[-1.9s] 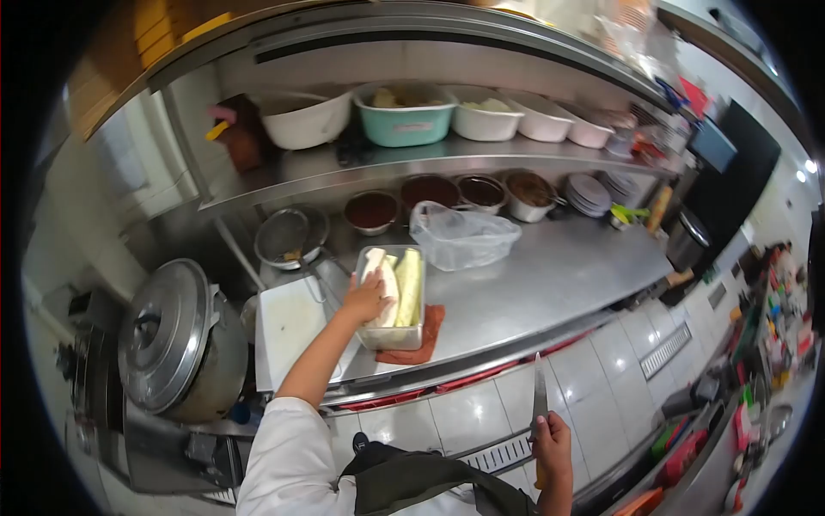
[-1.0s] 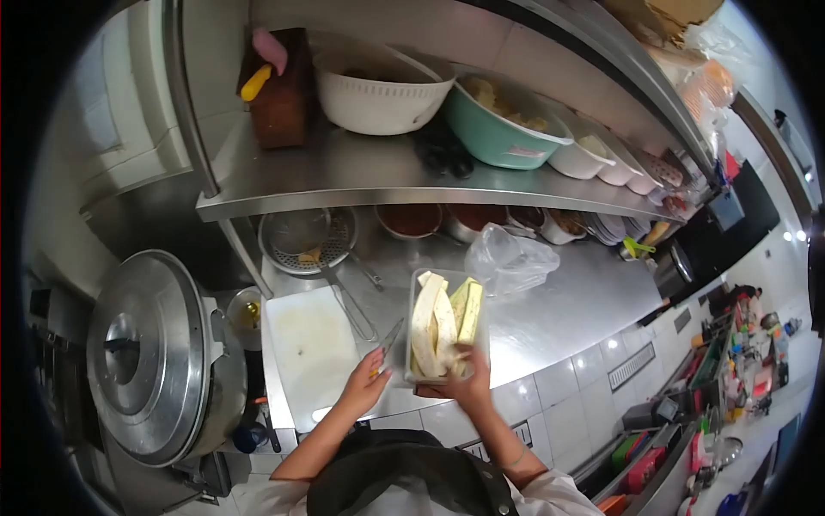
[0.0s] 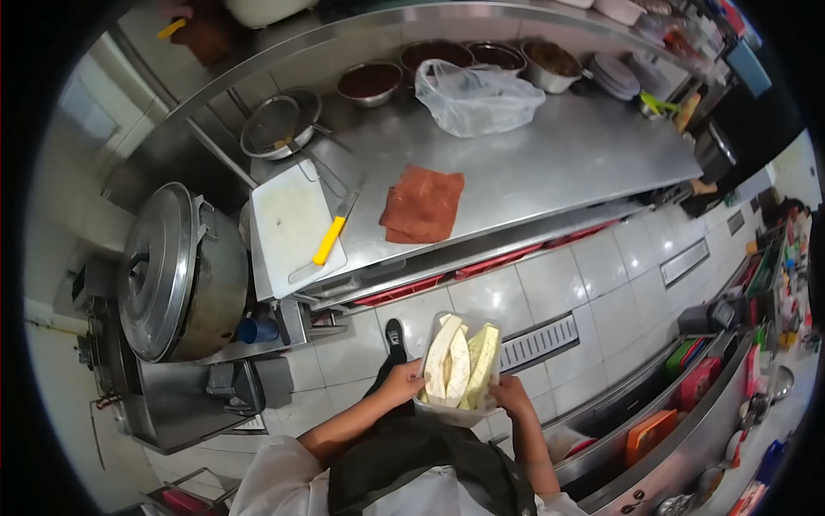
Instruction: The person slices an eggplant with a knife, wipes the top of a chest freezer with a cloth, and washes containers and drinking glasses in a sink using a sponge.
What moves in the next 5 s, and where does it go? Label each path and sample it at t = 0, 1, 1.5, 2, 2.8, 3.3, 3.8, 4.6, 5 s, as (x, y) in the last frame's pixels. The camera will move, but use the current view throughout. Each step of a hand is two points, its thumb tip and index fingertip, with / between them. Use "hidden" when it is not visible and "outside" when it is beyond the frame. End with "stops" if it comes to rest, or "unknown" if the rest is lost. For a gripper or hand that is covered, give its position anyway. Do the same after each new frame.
clear plastic bag: (477, 99) (477, 99) (477, 99) (477, 99) (477, 99) (514, 102) (611, 191) (732, 266) (745, 251)
left hand: (427, 379)/(437, 361) (386, 340)/(390, 326) (364, 299)/(355, 279) (354, 315)/(348, 287) (407, 247)/(410, 228) (513, 135)/(515, 120) (617, 210)/(616, 191) (723, 264)/(723, 267) (753, 249)/(752, 253)
right hand: (487, 386)/(484, 387) (404, 247)/(405, 245) (396, 245)/(400, 242) (400, 246)/(405, 241) (483, 335)/(481, 340) (587, 314)/(588, 315) (624, 201)/(621, 199) (748, 257)/(749, 258) (746, 250)/(744, 248)

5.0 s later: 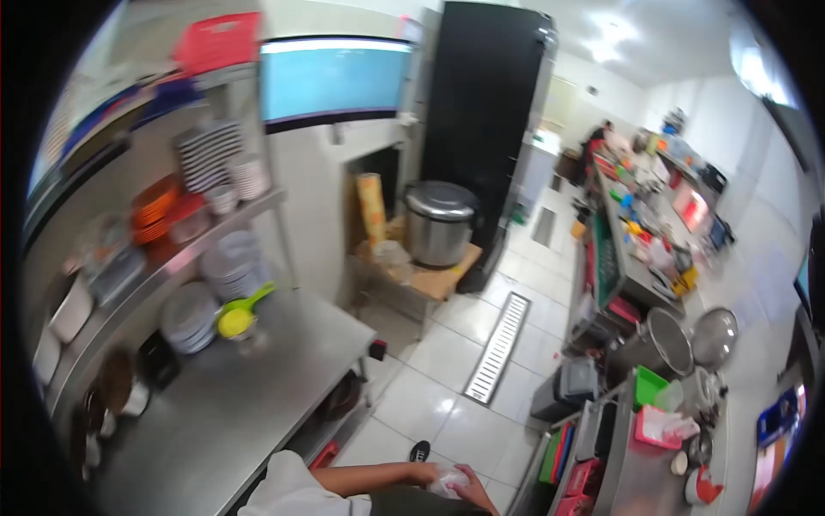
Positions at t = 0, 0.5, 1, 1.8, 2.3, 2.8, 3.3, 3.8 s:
clear plastic bag: (447, 482) (546, 364) (606, 293) (635, 295) (632, 299) (622, 315) (594, 363) hidden
left hand: (450, 490)/(460, 486) (554, 350)/(549, 355) (605, 290)/(607, 290) (633, 299)/(633, 298) (628, 300)/(629, 301) (623, 298)/(619, 308) (563, 332)/(554, 329) (537, 338)/(530, 337)
right hand: (447, 485)/(452, 467) (555, 365)/(553, 360) (611, 289)/(610, 288) (641, 290)/(646, 284) (643, 290)/(643, 292) (624, 315)/(623, 317) (591, 359)/(598, 367) (579, 370)/(577, 375)

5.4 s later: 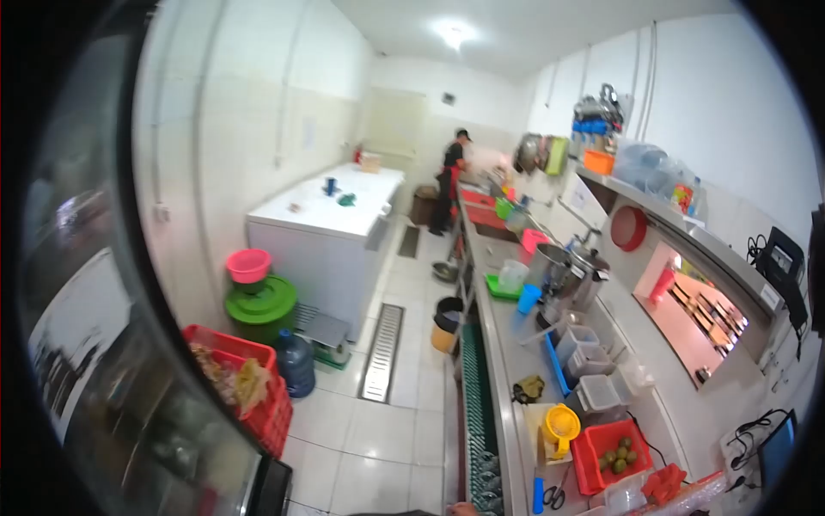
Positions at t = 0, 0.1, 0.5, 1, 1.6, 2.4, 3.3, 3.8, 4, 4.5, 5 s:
green cloth: (347, 200) (347, 200) (347, 200) (347, 200) (347, 200) (383, 193) (381, 187) (381, 185) (381, 185) (380, 186) (359, 192)
gray calculator: hidden hidden hidden (335, 189) (335, 189) (335, 189) (335, 188) (322, 174) stops
dark blue tumbler: (330, 186) (330, 186) (330, 186) (330, 186) (330, 186) (330, 186) (330, 186) (330, 186) (330, 186) (307, 180) (299, 184)

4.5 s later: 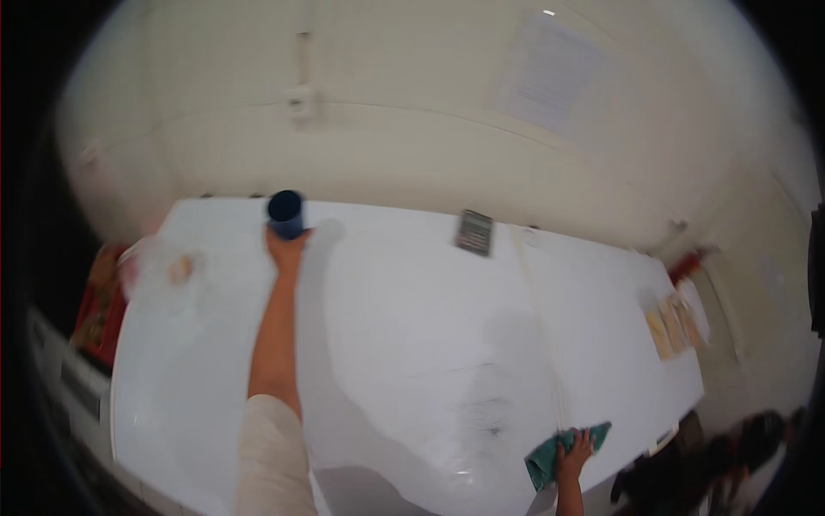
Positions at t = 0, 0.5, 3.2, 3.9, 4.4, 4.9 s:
green cloth: (563, 453) (436, 420) hidden (519, 480) (519, 480) hidden
lime green cutting board: hidden hidden hidden outside (281, 492) hidden
right hand: (557, 448)/(575, 432) (422, 444)/(430, 408) unknown

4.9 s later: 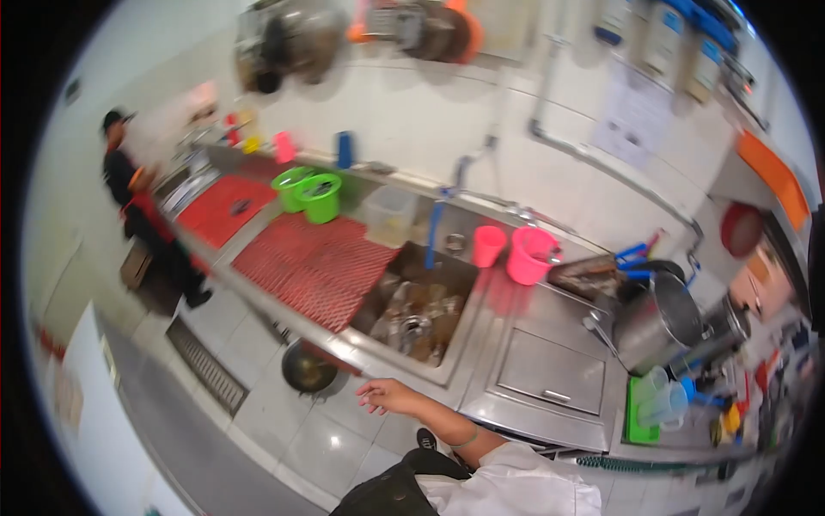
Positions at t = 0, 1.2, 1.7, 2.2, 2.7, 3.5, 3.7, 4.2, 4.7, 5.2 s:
blue-handled chef's knife: hidden (652, 210) (532, 278) (534, 273) (660, 246) (619, 258) (619, 258) (619, 258) (619, 258) hidden
blue-handled chef's knife: hidden (628, 272) (628, 272) (628, 272) (628, 272) (629, 270) (630, 271) (663, 220) (535, 279) (487, 261)
left hand: outside/(208, 515) (509, 285)/(507, 268) (533, 250)/(531, 244) (529, 251)/(527, 243) (511, 275)/(509, 272) (507, 281)/(506, 279) (515, 287)/(515, 283) (544, 280)/(540, 271) (535, 254)/(536, 250) (480, 268)/(477, 254)
right hand: (366, 399)/(358, 394) (679, 229)/(686, 230) (573, 294)/(573, 294) (577, 287)/(580, 286) (681, 247)/(682, 244) (643, 257)/(643, 258) (643, 263)/(643, 265) (691, 235)/(697, 234) (577, 289)/(581, 288) (529, 285)/(531, 282)

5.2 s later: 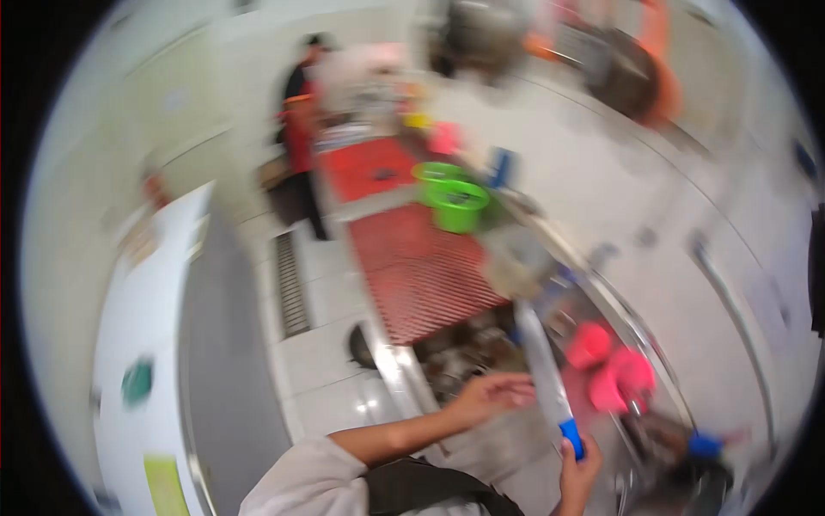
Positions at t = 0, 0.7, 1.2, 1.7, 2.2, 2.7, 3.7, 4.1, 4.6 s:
blue-handled chef's knife: (552, 383) (180, 427) (150, 437) (150, 437) (150, 437) hidden hidden hidden hidden
blue faucet valve handle: (567, 274) (567, 274) (567, 274) (567, 274) (567, 274) (562, 276) (568, 336) hidden hidden
left hand: (518, 401)/(531, 381) (162, 479)/(162, 472) (164, 490)/(148, 480) (174, 474)/(152, 461) (290, 503)/(282, 497) (302, 430)/(302, 421) (514, 357)/(514, 360) (467, 254)/(472, 249) (428, 167)/(431, 174)
right hand: (564, 442)/(570, 439) (185, 451)/(185, 443) (176, 450)/(168, 437) (280, 463)/(285, 451) (396, 462)/(393, 460) (537, 258)/(553, 257) (517, 342)/(512, 339) (513, 333)/(503, 331) (462, 214)/(468, 216)

